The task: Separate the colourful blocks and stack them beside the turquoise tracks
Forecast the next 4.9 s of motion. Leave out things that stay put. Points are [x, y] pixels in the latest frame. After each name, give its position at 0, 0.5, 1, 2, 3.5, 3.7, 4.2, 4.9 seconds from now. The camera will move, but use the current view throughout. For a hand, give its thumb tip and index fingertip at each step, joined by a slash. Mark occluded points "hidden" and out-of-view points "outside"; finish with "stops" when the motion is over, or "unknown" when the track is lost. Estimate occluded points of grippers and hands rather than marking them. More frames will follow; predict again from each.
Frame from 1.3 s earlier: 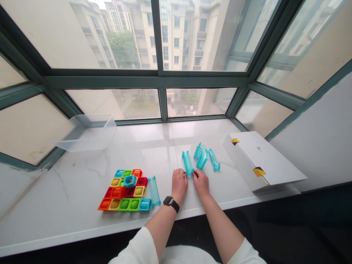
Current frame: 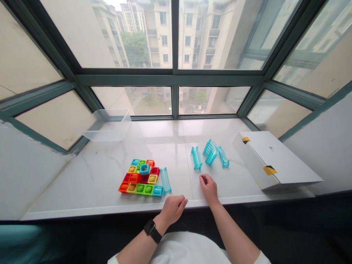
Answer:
straight turquoise track: [166, 180] [166, 180] [167, 180] [187, 171] [179, 173] [180, 173] [189, 172] [197, 159]
left hand: [186, 200]/[183, 209] [179, 193]/[175, 207] [180, 194]/[175, 207] [181, 192]/[176, 204] [181, 185]/[181, 189] [181, 184]/[181, 190] [188, 186]/[191, 186] [192, 176]/[192, 171]
right hand: [201, 177]/[200, 179] [170, 182]/[175, 187] [173, 186]/[174, 189] [187, 177]/[186, 183] [182, 187]/[184, 187] [183, 187]/[184, 187] [196, 184]/[195, 181] [204, 171]/[203, 168]

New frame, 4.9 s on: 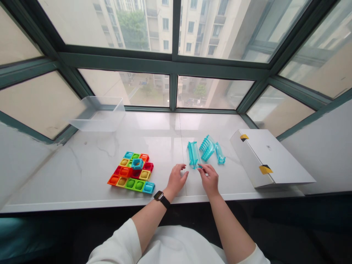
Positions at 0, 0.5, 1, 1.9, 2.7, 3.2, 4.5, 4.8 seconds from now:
colourful block assembly: [132, 173] [132, 173] [132, 173] [132, 173] [132, 173] [132, 173] [153, 176] [152, 176]
blue cube block: [149, 188] [149, 188] [149, 188] [149, 188] [149, 188] [149, 188] [170, 190] [175, 185]
left hand: [187, 172]/[187, 167] [191, 162]/[190, 159] [191, 160]/[191, 160] [190, 161]/[191, 160] [185, 171]/[186, 171] [180, 195]/[180, 201] [151, 183]/[138, 170] [150, 183]/[136, 170]
right hand: [199, 168]/[198, 165] [198, 160]/[197, 158] [197, 159]/[196, 157] [197, 159]/[197, 157] [197, 172]/[196, 170] [186, 183]/[184, 182] [171, 196]/[170, 186] [177, 189]/[177, 183]

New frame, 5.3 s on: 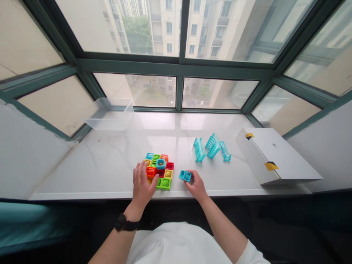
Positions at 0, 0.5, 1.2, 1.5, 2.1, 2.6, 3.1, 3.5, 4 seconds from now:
left hand: [156, 174]/[147, 162] [182, 177]/[184, 168] [180, 177]/[181, 177] [180, 178]/[178, 179] [181, 174]/[181, 168] [180, 177]/[182, 171] stops

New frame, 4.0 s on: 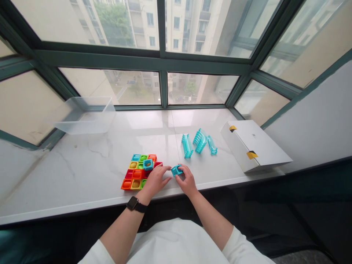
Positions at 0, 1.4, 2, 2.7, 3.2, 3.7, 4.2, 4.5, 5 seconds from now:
blue cube block: [177, 171] [204, 162] stops
left hand: [170, 177]/[172, 169] [169, 173]/[171, 174] [169, 173]/[171, 174] [169, 173]/[171, 174] [169, 173]/[171, 173] [169, 173]/[171, 173] [150, 172]/[156, 167] [141, 173]/[134, 164] [157, 180]/[157, 167]
right hand: [177, 175]/[178, 169] [203, 165]/[204, 160] [202, 165]/[203, 161] [202, 166]/[207, 158] [202, 165]/[206, 157] [206, 165]/[211, 158] [180, 177]/[179, 170] [169, 175]/[168, 168] [165, 178]/[157, 175]

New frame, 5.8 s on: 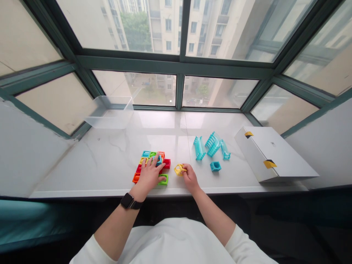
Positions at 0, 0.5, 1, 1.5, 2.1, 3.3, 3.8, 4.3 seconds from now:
yellow cube block: [179, 169] [184, 167] [184, 168] [183, 167] [183, 169] [201, 168] stops
left hand: [163, 176]/[166, 166] [181, 174]/[182, 166] [183, 171]/[186, 168] [181, 169]/[180, 170] [180, 173]/[180, 164] [187, 176]/[186, 166] [197, 173]/[196, 165] [197, 172]/[197, 165]
right hand: [183, 170]/[182, 170] [186, 168]/[187, 168] [185, 172]/[188, 164] [183, 172]/[184, 167] [184, 173]/[188, 162] [205, 171]/[204, 171] [213, 172]/[213, 170] [214, 169]/[219, 164]

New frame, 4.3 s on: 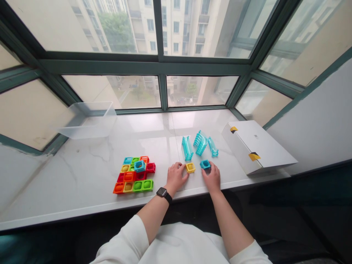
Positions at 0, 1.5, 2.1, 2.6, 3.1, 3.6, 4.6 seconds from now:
green cube block: [148, 185] [148, 185] [148, 185] [148, 185] [148, 185] [156, 183] [171, 179]
left hand: [187, 173]/[187, 166] [187, 172]/[187, 165] [187, 172]/[187, 165] [188, 173]/[187, 165] [187, 173]/[186, 165] [158, 178]/[162, 174] [140, 176]/[135, 166]
right hand: [204, 168]/[208, 162] [203, 168]/[209, 163] [203, 168]/[208, 163] [202, 168]/[209, 162] [204, 169]/[211, 162] [200, 174]/[200, 168] [169, 186]/[172, 178]

